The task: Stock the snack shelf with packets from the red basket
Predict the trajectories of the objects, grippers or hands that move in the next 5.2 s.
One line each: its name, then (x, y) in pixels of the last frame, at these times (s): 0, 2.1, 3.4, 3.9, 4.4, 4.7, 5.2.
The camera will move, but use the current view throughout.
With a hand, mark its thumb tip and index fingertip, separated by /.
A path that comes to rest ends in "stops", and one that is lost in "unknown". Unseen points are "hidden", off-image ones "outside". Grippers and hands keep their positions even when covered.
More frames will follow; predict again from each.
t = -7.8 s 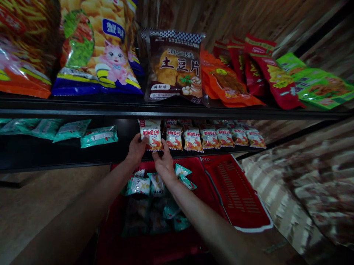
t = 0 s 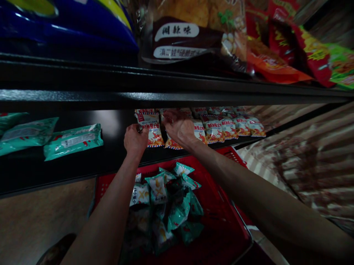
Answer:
white and orange snack packet: hidden hidden hidden hidden hidden (138, 212) (112, 260)

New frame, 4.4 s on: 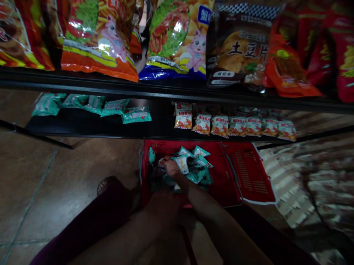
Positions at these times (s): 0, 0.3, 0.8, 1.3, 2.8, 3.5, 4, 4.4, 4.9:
white and orange snack packet: hidden (175, 161) (170, 168) (169, 168) (209, 185) (198, 171) (206, 175) (222, 193) (217, 191)
left hand: (175, 213)/(177, 208) (180, 188)/(179, 186) (163, 166)/(164, 163) (169, 168)/(169, 165) (204, 179)/(196, 171) (178, 156)/(178, 158) unknown
right hand: (165, 167)/(162, 166) (185, 169)/(181, 165) (189, 186)/(184, 175) (177, 175)/(176, 173) (227, 179)/(226, 178) (220, 186)/(217, 186) (233, 175)/(227, 173) (236, 172)/(230, 171) (230, 170)/(226, 171)

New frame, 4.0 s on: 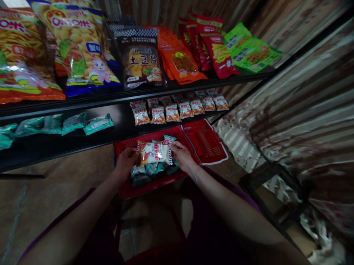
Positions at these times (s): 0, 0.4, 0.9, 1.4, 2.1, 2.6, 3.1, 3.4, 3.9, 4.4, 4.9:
white and orange snack packet: (154, 152) (164, 160) (163, 161) (164, 161) (158, 157) (158, 159) (156, 161) (160, 156) (158, 155) (148, 150) (145, 146)
right hand: (168, 145)/(170, 145) (169, 142)/(170, 144) (168, 143)/(168, 144) (168, 141)/(168, 142) (168, 141)/(170, 145) (167, 142)/(169, 145) (165, 142)/(167, 146) (169, 139)/(170, 142) (169, 138)/(170, 141) (165, 142)/(163, 144) (152, 161)/(151, 159)

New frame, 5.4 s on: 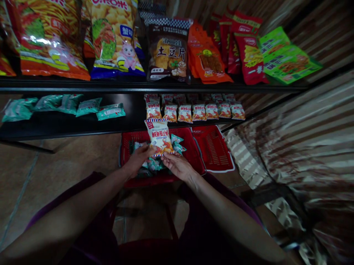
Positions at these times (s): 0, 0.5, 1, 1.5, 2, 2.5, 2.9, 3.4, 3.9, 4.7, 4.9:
white and orange snack packet: (159, 138) (151, 148) (151, 149) (151, 151) (150, 148) (150, 144) (150, 149) (147, 153) (161, 147) stops
left hand: (157, 147)/(157, 150) (142, 135)/(143, 140) unknown
right hand: (162, 153)/(165, 152) (158, 160)/(162, 158) (157, 161)/(161, 159) (157, 162)/(160, 161) (165, 154)/(167, 155) (165, 154)/(167, 154) (167, 155)/(168, 155) (165, 156)/(166, 154) (174, 150)/(176, 150) stops

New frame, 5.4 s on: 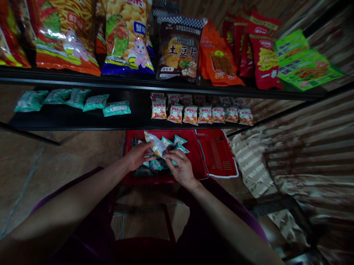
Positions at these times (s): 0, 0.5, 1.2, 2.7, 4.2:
left hand: (155, 141)/(155, 143) (146, 135)/(148, 138) (147, 140)/(148, 138) (142, 135)/(144, 136) (149, 139)/(149, 142)
right hand: (167, 159)/(162, 158) (159, 167)/(156, 161) (169, 151)/(171, 154) (170, 155)/(173, 150) (165, 157)/(166, 149)

